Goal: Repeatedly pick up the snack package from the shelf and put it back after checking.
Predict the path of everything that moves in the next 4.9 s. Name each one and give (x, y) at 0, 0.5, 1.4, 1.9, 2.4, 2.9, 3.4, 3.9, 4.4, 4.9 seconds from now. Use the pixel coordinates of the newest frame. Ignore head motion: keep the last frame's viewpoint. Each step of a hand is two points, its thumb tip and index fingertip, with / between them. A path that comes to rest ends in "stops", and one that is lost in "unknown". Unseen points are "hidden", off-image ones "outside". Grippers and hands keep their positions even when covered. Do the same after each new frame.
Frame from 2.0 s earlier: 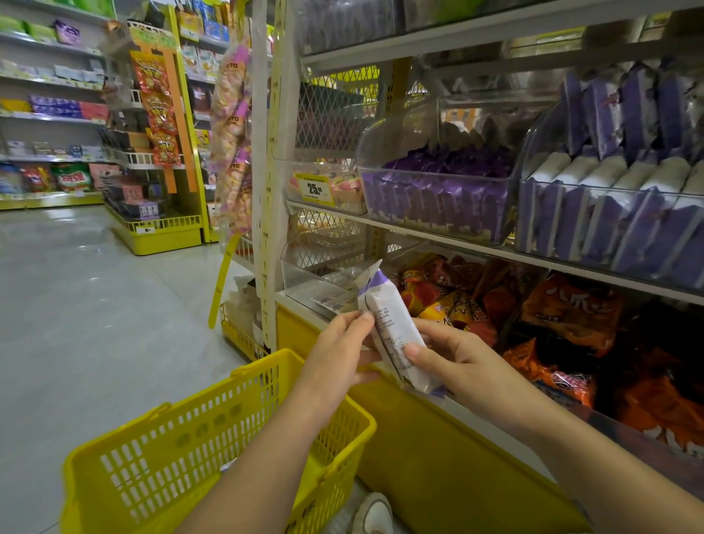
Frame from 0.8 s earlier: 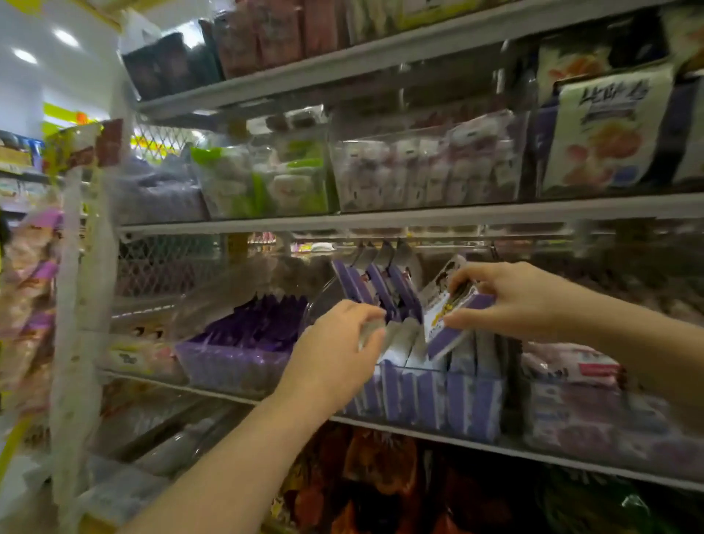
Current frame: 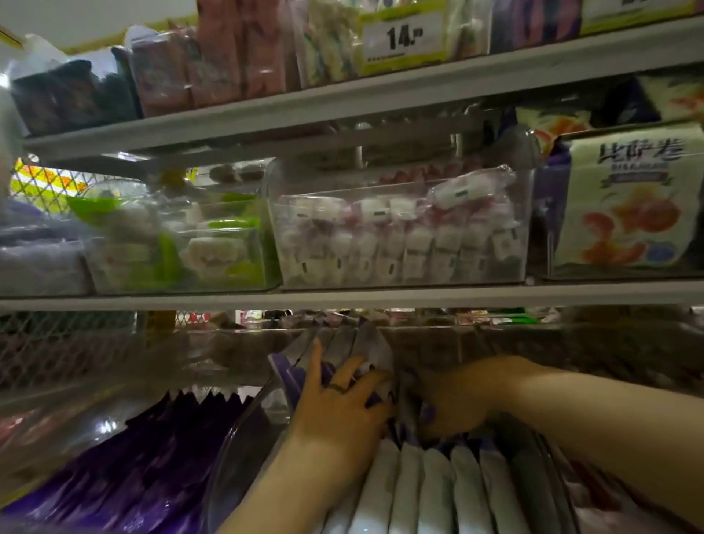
white and purple seaweed roll snack packet: hidden hidden (417, 389) (406, 393) outside outside outside outside outside outside
left hand: (376, 461)/(381, 447) (369, 461)/(375, 422) (369, 436)/(376, 398) (345, 414)/(377, 413) outside outside outside outside unknown
right hand: (415, 432)/(411, 406) (396, 426)/(403, 419) (425, 341)/(431, 357) (466, 374)/(478, 421) outside outside outside outside outside outside

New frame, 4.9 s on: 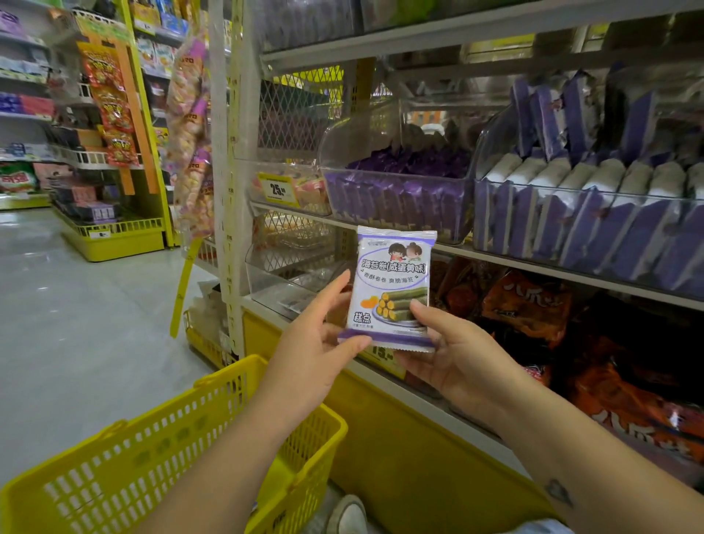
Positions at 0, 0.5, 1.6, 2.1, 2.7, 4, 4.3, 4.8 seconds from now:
white and purple seaweed roll snack packet: (391, 290) (386, 296) (370, 311) (354, 312) (358, 322) (364, 326) (363, 335) (435, 246)
left hand: (368, 336)/(355, 270) (391, 353)/(381, 294) (353, 314)/(348, 269) (335, 312)/(333, 286) (359, 340)/(331, 272) (343, 330)/(357, 315) (337, 306)/(361, 318) (408, 228)/(425, 212)
right hand: (404, 304)/(385, 304) (384, 313)/(373, 305) (379, 311)/(393, 240) (401, 331)/(383, 300) (394, 356)/(387, 328) (372, 339)/(350, 311) (368, 346)/(348, 313) (485, 296)/(469, 215)

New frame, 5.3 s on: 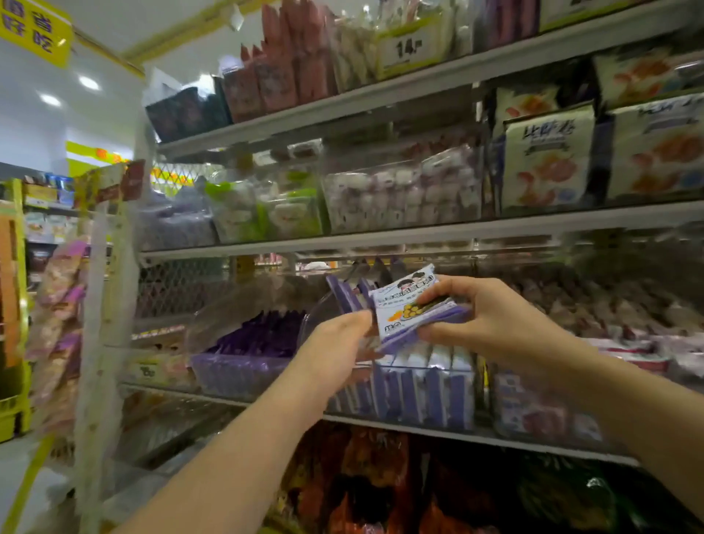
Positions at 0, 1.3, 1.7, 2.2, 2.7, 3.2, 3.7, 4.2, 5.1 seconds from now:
white and purple seaweed roll snack packet: (414, 308) hidden (445, 282) (448, 282) (461, 288) (460, 285) (461, 292) hidden hidden
white and purple seaweed roll snack packet: hidden hidden hidden (387, 275) (386, 280) (399, 281) (377, 276) (355, 282) (207, 461)
left hand: (369, 315)/(394, 322) (388, 302)/(392, 286) (446, 294)/(453, 273) (407, 300)/(405, 294) (387, 307)/(395, 302) (392, 252)/(392, 256) (357, 253)/(358, 258) (324, 254)/(324, 259) (137, 440)/(149, 442)
right hand: (417, 333)/(415, 311) (419, 315)/(425, 321) (456, 279)/(447, 268) (430, 293)/(421, 274) (444, 290)/(455, 283) (443, 288)/(448, 281) (444, 284)/(449, 280) (406, 275)/(405, 265) (226, 457)/(237, 441)

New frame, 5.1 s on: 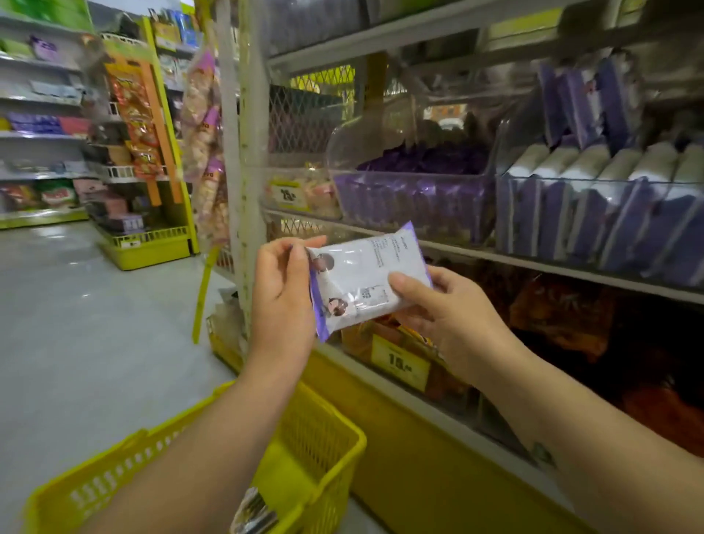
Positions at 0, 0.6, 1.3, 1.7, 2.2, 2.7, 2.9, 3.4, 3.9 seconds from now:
white and purple seaweed roll snack packet: (368, 280) (343, 329) (368, 343) (373, 346) (376, 359) (373, 368) (379, 367) stops
left hand: (297, 241)/(310, 244) (308, 325)/(321, 321) (318, 332)/(338, 327) (336, 386)/(337, 321) (369, 356)/(367, 323) (347, 338)/(350, 331) (345, 335)/(349, 336) (375, 366)/(354, 336) (376, 372)/(379, 325)
right hand: (389, 280)/(394, 269) (387, 320)/(381, 324) (414, 331)/(408, 339) (412, 317)/(401, 329) (399, 310)/(378, 320) (361, 344)/(348, 309) (369, 339)/(349, 311) (378, 332)/(358, 322) (377, 348)/(386, 305)

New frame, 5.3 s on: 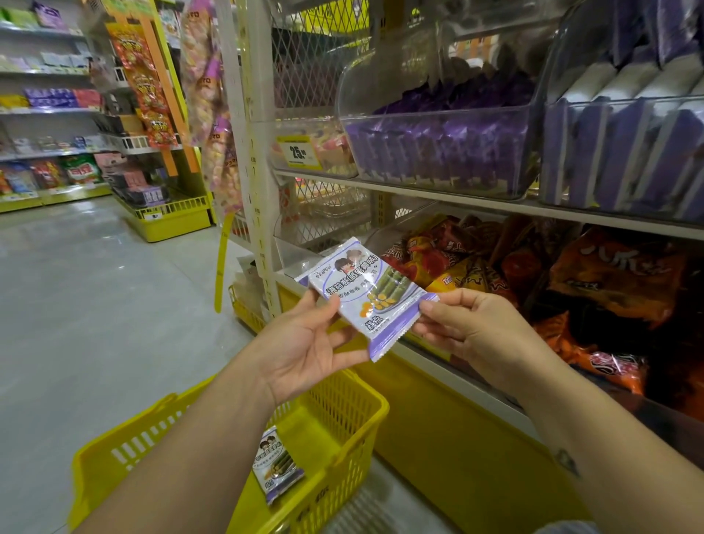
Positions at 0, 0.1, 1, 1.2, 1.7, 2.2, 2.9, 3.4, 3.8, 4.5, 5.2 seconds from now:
white and purple seaweed roll snack packet: (368, 295) (368, 295) (341, 302) (370, 297) outside outside outside outside hidden hidden hidden
left hand: (346, 300)/(355, 273) (345, 299)/(352, 272) (359, 293)/(367, 273) (378, 295)/(386, 266) outside outside outside outside outside outside outside
right hand: (417, 307)/(423, 305) (417, 305)/(425, 301) (387, 345)/(371, 346) (396, 314)/(383, 269) (699, 46)/outside outside outside outside outside outside outside/(681, 44)

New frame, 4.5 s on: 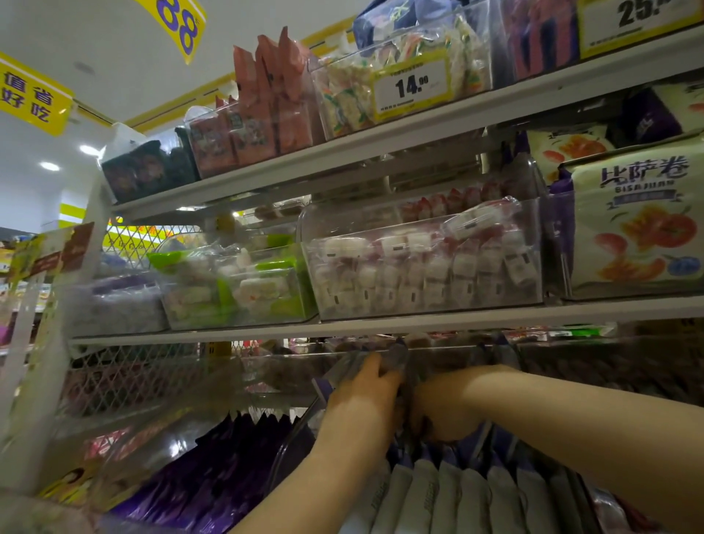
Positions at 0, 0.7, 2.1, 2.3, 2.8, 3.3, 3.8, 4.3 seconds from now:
white and purple seaweed roll snack packet: (394, 380) (357, 391) (431, 446) (499, 533) outside outside outside outside
left hand: (397, 397)/(403, 370) (359, 387)/(358, 360) (394, 501)/(422, 463) outside/(464, 521) outside/(457, 499) outside/(485, 482) outside/(485, 487) (222, 488)/(275, 492)
right hand: (426, 427)/(422, 427) (410, 440)/(389, 419) (533, 376)/(498, 336) (562, 368)/(528, 333) (523, 393)/(495, 362) (506, 393)/(487, 376) (490, 409)/(466, 386) outside/(253, 508)

